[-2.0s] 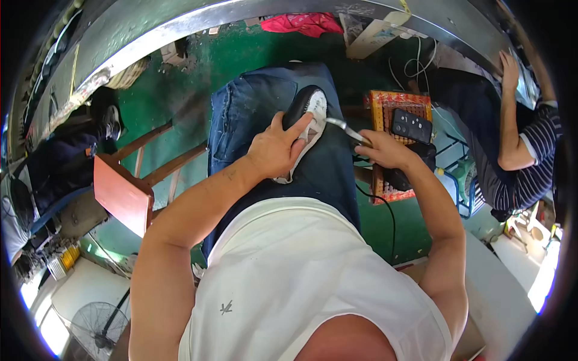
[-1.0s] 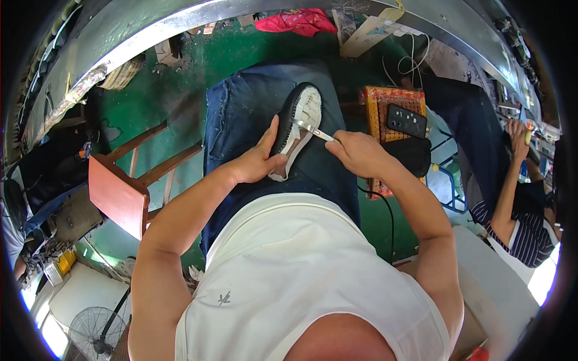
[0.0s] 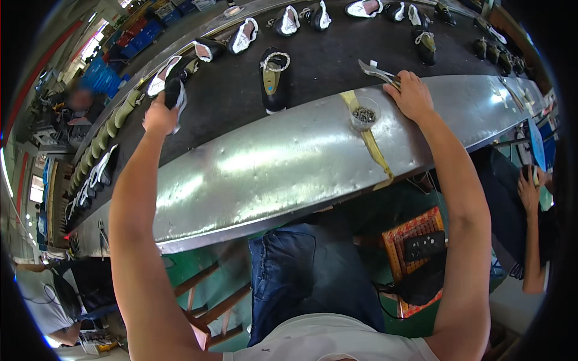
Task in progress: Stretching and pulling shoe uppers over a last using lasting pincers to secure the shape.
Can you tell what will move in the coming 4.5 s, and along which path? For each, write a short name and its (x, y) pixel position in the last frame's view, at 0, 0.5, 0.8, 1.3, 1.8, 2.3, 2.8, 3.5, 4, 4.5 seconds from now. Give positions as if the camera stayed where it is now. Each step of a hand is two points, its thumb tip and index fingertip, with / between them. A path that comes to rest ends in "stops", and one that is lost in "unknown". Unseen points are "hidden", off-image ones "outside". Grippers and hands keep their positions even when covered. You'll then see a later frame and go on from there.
metal lasting pincers: (381, 75) (381, 75) (386, 79) (385, 75) (392, 72) (279, 97) (290, 196) (318, 277) (348, 308) (319, 298)
black shoe on a last: (175, 97) (182, 107) (182, 107) (182, 107) (182, 107) (182, 107) (182, 107) hidden hidden hidden
black shoe on a last: (287, 21) (287, 21) (302, 20) (259, 28) (166, 218) (168, 223) (204, 293) (294, 294) (292, 315) (305, 327)
black shoe on a last: (242, 36) (242, 36) (218, 64) (174, 133) (142, 216) stops
black shoe on a last: (275, 79) (275, 79) (275, 79) (275, 79) (275, 79) (289, 67) (252, 104) hidden hidden hidden
left hand: (176, 108)/(163, 92) (242, 54)/(231, 49) (297, 20)/(272, 28) (237, 20)/(233, 35) (151, 247)/(149, 247) (169, 184)/(163, 174) (207, 280)/(189, 246) (286, 274)/(282, 251) (303, 322)/(279, 293) (310, 334)/(296, 304)
right hand: (388, 87)/(401, 81) (389, 87)/(400, 79) (393, 90)/(405, 81) (391, 86)/(403, 78) (391, 90)/(406, 75) (284, 108)/(302, 92) (293, 230)/(296, 225) (323, 293)/(326, 287) (345, 317)/(341, 307) (312, 318)/(312, 299)

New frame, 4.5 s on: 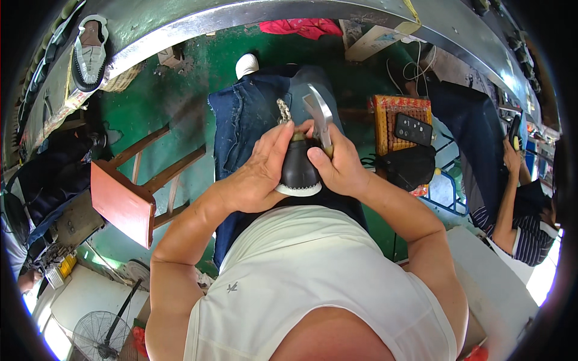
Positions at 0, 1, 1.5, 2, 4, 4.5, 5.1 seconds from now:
metal lasting pincers: (321, 122) (325, 132) (334, 160) (305, 171) (312, 118) (359, 144) (326, 153)
black shoe on a last: (298, 162) (293, 149) (302, 144) (300, 145) (294, 138) (274, 130) (304, 143)
left hand: (293, 186)/(291, 122) (276, 140)/(280, 145) (301, 180)/(283, 137) (302, 183)/(285, 140) (285, 158)/(263, 134) (267, 156)/(279, 90) (277, 143)/(283, 131)
right hand: (309, 152)/(308, 126) (305, 152)/(309, 135) (347, 180)/(343, 163) (328, 184)/(330, 175) (317, 134)/(325, 142) (355, 166)/(350, 158) (348, 175)/(336, 148)

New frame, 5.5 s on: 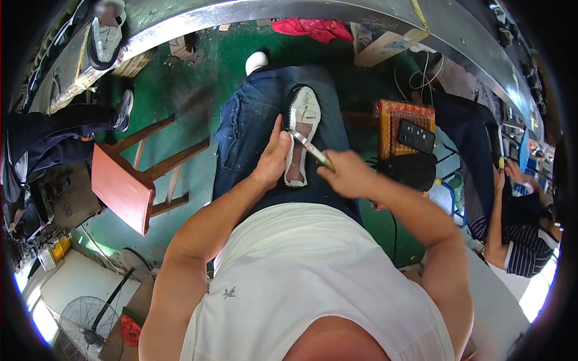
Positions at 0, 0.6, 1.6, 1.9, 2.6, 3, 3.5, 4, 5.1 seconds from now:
metal lasting pincers: (312, 150) (327, 137) (321, 110) (318, 140) (335, 129) (342, 123) (334, 129) (313, 127) (332, 126)
black shoe on a last: (301, 135) (304, 132) (302, 135) (303, 136) outside outside outside hidden hidden
black shoe on a last: (106, 34) (106, 34) (106, 34) (106, 34) (106, 34) (106, 34) (132, 63) (285, 124) (302, 169)
left hand: (283, 131)/(281, 118) (298, 135)/(285, 110) (301, 146)/(308, 120) (299, 163)/(281, 122) outside outside (103, 31)/(123, 24) (276, 97)/(275, 75) (290, 189)/(293, 131)
right hand: (320, 171)/(327, 165) (336, 158)/(337, 151) (326, 123)/(337, 136) (324, 152)/(336, 150) (341, 137)/(332, 149) (349, 130)/(337, 144) (338, 138)/(331, 148) (311, 150)/(305, 146) (313, 155)/(314, 140)

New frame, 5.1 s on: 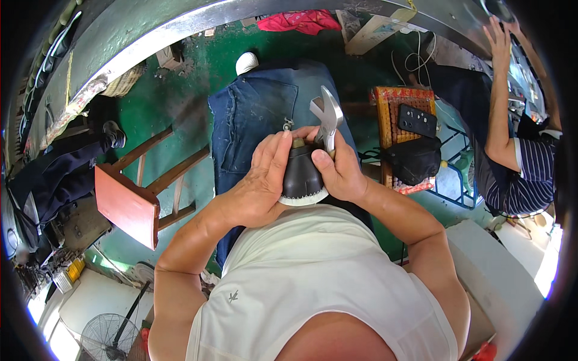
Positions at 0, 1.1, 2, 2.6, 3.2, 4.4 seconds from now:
metal lasting pincers: (328, 122) (334, 131) (309, 153) (336, 129) (319, 109) (349, 144)
black shoe on a last: (302, 170) (296, 136) (302, 128) (301, 127) (302, 130) (304, 139)
left hand: (292, 191)/(288, 131) (276, 128)/(287, 132) (266, 124)/(284, 124) (294, 137)/(295, 112) (289, 147)/(274, 126) (286, 104)/(295, 108)
right hand: (311, 154)/(311, 138) (316, 149)/(323, 133) (331, 170)/(327, 160) (344, 148)/(348, 144) (326, 133)/(334, 133) (356, 169)/(349, 158)

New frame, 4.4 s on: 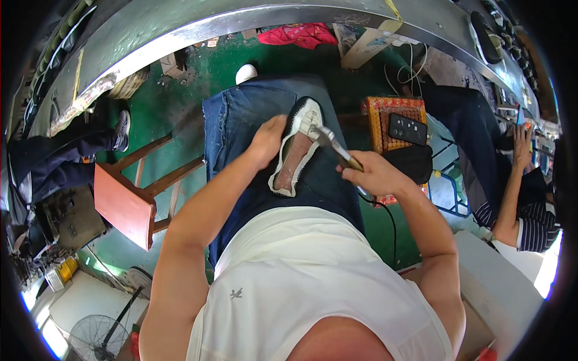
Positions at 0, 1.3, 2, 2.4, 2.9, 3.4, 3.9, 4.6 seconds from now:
metal lasting pincers: (340, 150) (329, 134) (311, 139) (337, 126) (320, 103) (319, 132) (342, 142) (343, 144)
black shoe on a last: (297, 146) (303, 138) (301, 132) (302, 139) (302, 138) (300, 143) (296, 139) (231, 8)
left hand: (281, 111)/(290, 116) (298, 149)/(279, 118) (293, 141)/(289, 110) (297, 144)/(301, 119) (301, 147)/(310, 125) (294, 170)/(278, 129) (296, 135)/(281, 123) (195, 4)/outside
right hand: (345, 174)/(340, 163) (339, 147)/(343, 140) (303, 154)/(307, 163) (336, 135)/(334, 146) (325, 119)/(340, 128) (323, 143)/(333, 150) (340, 150)/(335, 161) (332, 160)/(335, 162)

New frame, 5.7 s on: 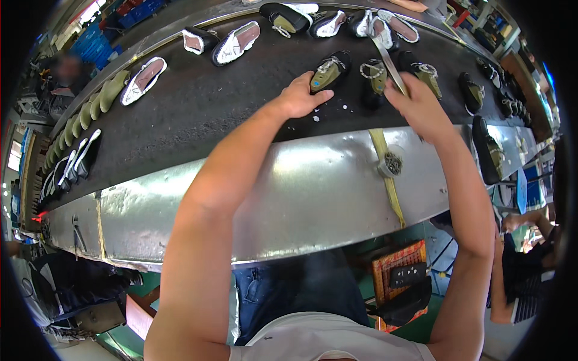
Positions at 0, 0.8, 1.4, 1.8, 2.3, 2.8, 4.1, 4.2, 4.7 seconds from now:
metal lasting pincers: (392, 70) (310, 32) (278, 85) outside (391, 332) (330, 285) (316, 326) (317, 326) (336, 335)
black shoe on a last: (236, 43) (179, 95) (145, 210) stops
black shoe on a last: (285, 18) (294, 23) (193, 133) (260, 347) (295, 335) (311, 320) (293, 330) (294, 330) (307, 332)
left hand: (330, 89)/(315, 78) (142, 108)/(152, 110) (178, 253)/(104, 243) (227, 321)/(193, 334) (272, 357)/(285, 317) (306, 332)/(281, 310) (287, 314)/(284, 291) (289, 313)/(286, 291) (308, 316)/(309, 291)
right hand: (386, 92)/(389, 91) (316, 37)/(318, 35) (261, 112)/(275, 134) outside (378, 350)/(362, 318) (314, 311)/(330, 290) (319, 344)/(316, 337) (318, 342)/(314, 336) (328, 356)/(315, 346)

